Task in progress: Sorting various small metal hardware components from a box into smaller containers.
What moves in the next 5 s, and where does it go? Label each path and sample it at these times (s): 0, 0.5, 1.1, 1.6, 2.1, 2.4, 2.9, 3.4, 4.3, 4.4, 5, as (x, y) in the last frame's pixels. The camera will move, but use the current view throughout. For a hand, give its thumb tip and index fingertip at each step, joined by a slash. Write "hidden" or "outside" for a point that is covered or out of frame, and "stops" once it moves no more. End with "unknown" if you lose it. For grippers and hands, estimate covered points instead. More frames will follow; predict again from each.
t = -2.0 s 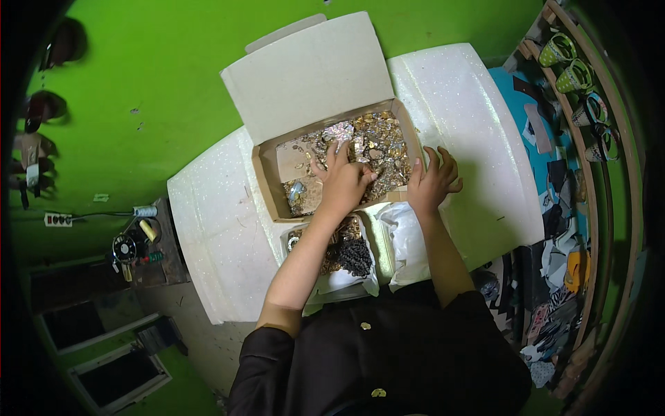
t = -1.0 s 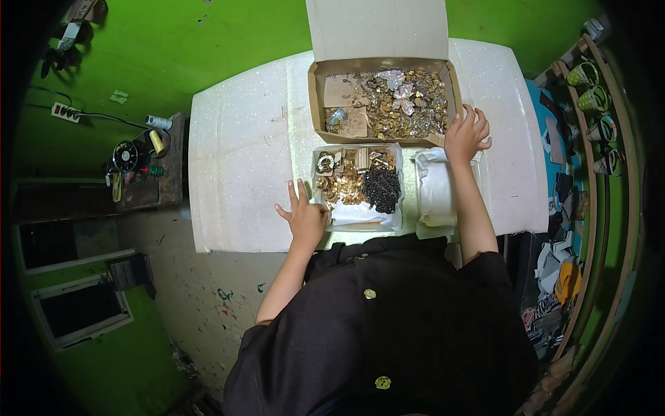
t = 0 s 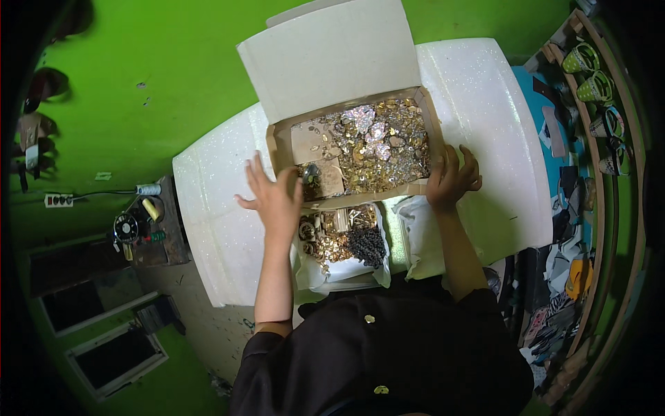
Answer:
left hand: (297, 185)/(292, 174) (344, 167)/(336, 151) (382, 175)/(379, 168) (412, 168)/(410, 155) (404, 165)/(403, 156) (366, 161)/(365, 152) (355, 157)/(344, 127) (320, 167)/(302, 149) (351, 173)/(342, 154) stops
right hand: (441, 160)/(447, 146) (441, 165)/(448, 153) (440, 166)/(448, 155) (439, 167)/(446, 157) (438, 171)/(435, 158) (437, 163)/(433, 147) (426, 131)/(425, 135) (386, 125)/(382, 112) (381, 149)/(380, 140) (379, 151)/(380, 141) (386, 157)/(387, 151)

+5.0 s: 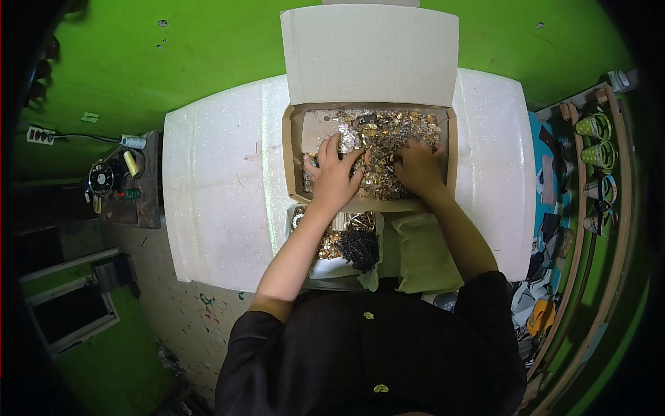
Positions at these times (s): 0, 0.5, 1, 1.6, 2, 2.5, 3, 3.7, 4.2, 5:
slim metal bar ornament: hidden hidden (379, 174) (380, 164) (385, 166) (373, 162) (371, 160) (372, 159) (341, 161) (332, 158)
left hand: (360, 172)/(358, 154) (363, 172)/(361, 156) (375, 177)/(373, 170) (376, 170)/(374, 166) (377, 170)/(376, 168) (372, 169)/(369, 166) (370, 166)/(367, 164) (371, 166)/(369, 164) (338, 165)/(338, 160) (327, 165)/(324, 161)
right hand: (395, 165)/(396, 160) (381, 165)/(386, 155) (383, 181)/(387, 170) (385, 179)/(386, 167) (390, 174)/(391, 168) (407, 133)/(401, 113) (410, 133)/(411, 116) (407, 154)/(410, 146) (405, 169)/(403, 159) (403, 153)/(402, 145)

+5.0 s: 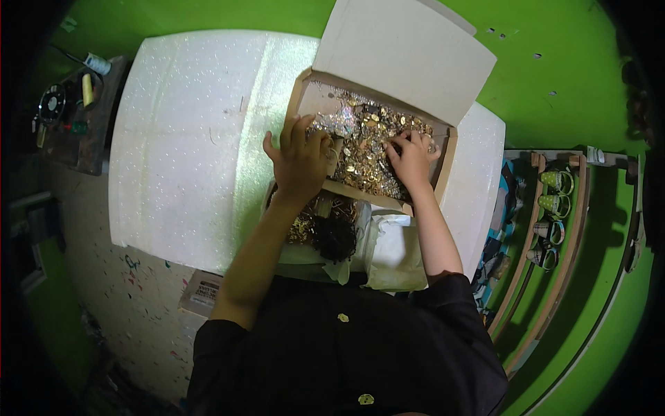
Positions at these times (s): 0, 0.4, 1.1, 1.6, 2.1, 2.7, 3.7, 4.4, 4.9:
silver rhinestone ornament: (339, 123) (339, 123) (339, 123) (339, 123) (339, 123) (339, 123) (339, 123) (355, 128) hidden
rose-gold rhinestone ornament: (323, 123) (323, 123) (323, 123) (323, 123) (323, 123) (323, 123) (323, 123) (332, 139) hidden
slim metal bar ornament: (330, 138) (329, 138) (328, 139) (328, 137) (329, 138) (330, 138) (321, 131) (299, 114) (295, 124)
left hand: (323, 144)/(321, 139) (323, 140)/(319, 136) (322, 140)/(318, 136) (322, 140)/(318, 136) (321, 143)/(319, 138) (320, 142)/(320, 136) (315, 135)/(311, 131) (291, 117)/(291, 117) (289, 128)/(287, 127)
right hand: (391, 152)/(392, 144) (391, 159)/(391, 157) (390, 186)/(388, 182) (399, 177)/(398, 171) (394, 200)/(402, 191) (409, 177)/(410, 175) (366, 143)/(373, 114) (370, 146)/(367, 130) (324, 142)/(320, 129)

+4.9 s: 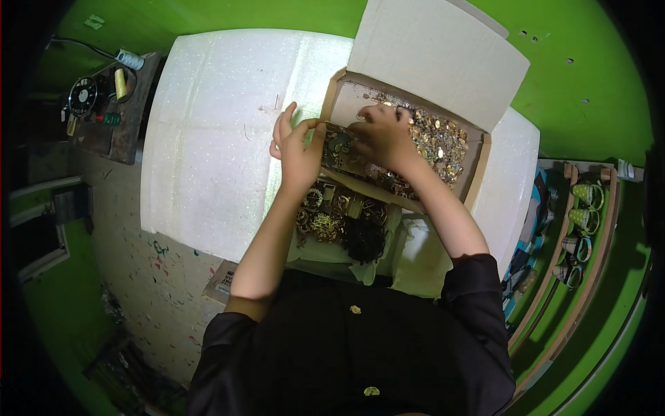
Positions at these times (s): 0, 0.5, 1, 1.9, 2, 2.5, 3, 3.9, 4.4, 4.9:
slim metal bar ornament: (328, 124) (320, 134) (322, 138) (286, 224) (287, 225) (304, 243) stops
curved black ornament: hidden hidden (371, 127) (313, 251) (328, 250) (337, 250) stops
left hand: (322, 128)/(321, 127) (312, 135)/(312, 135) (313, 138)/(311, 139) (282, 228)/(279, 224) (282, 229)/(279, 225) (303, 245)/(301, 240) (295, 243)/(294, 234) (326, 167)/(329, 147) (328, 166)/(331, 145) (324, 169)/(327, 148)
right hand: (358, 143)/(354, 130) (357, 143)/(358, 139) (376, 131)/(375, 130) (323, 253)/(319, 250) (335, 250)/(324, 248) (342, 249)/(332, 238) (354, 243)/(351, 227) (358, 143)/(351, 129) (361, 143)/(355, 123) (352, 151)/(350, 145)

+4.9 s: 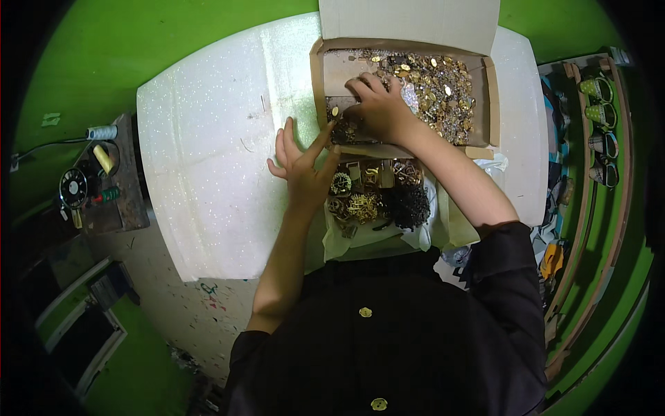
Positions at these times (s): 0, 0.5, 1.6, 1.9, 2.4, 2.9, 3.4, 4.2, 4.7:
silver rhinestone ornament: (409, 98) hidden hidden (385, 112) (392, 114) (399, 118) (404, 104) (439, 133) (437, 180)
rose-gold rhinestone ornament: (384, 122) (384, 122) (384, 122) (384, 122) (384, 122) (384, 122) (399, 117) (413, 137) (413, 194)
left hand: (338, 151)/(332, 129) (336, 159)/(331, 136) (342, 152)/(335, 129) (353, 122)/(350, 97) (332, 97)/(335, 65) (328, 100)/(332, 72) (333, 99)/(334, 75) (394, 182)/(379, 173) (377, 222)/(373, 216)
right hand: (359, 122)/(353, 117) (367, 118)/(369, 110) (377, 134)/(377, 127) (390, 115)/(391, 93) (402, 107)/(405, 98) (418, 100)/(419, 80) (415, 114)/(416, 102) (438, 142)/(445, 127) (435, 184)/(443, 173)

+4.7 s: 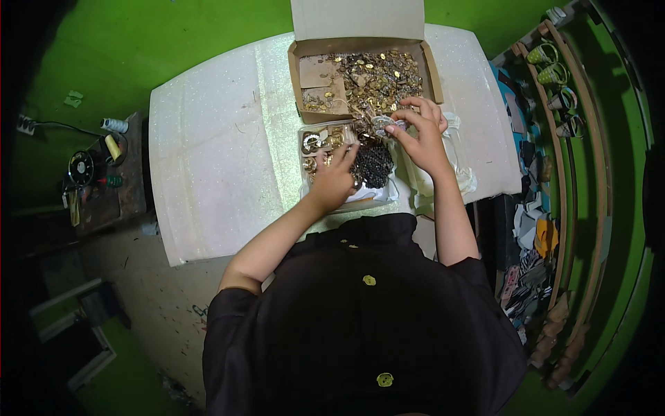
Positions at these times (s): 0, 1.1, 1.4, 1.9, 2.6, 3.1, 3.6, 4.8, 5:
silver rhinestone ornament: (388, 124) (369, 152) (365, 175) (371, 173) (348, 156) (354, 173) (354, 191) (347, 193) (351, 189)
rose-gold rhinestone ornament: (364, 127) (351, 145) (343, 183) (346, 165) (351, 140) (351, 167) (350, 190) (344, 193) (348, 189)
left hand: (351, 192)/(347, 187) (343, 159)/(332, 135) (340, 183)/(336, 173) unknown
right hand: (388, 131)/(394, 122) (372, 158)/(376, 148) (367, 180)/(369, 170) (378, 177)/(380, 171) (360, 157)/(356, 155) (364, 177)/(367, 169) (365, 194)/(364, 186) (358, 190)/(358, 165) (363, 184)/(370, 154)

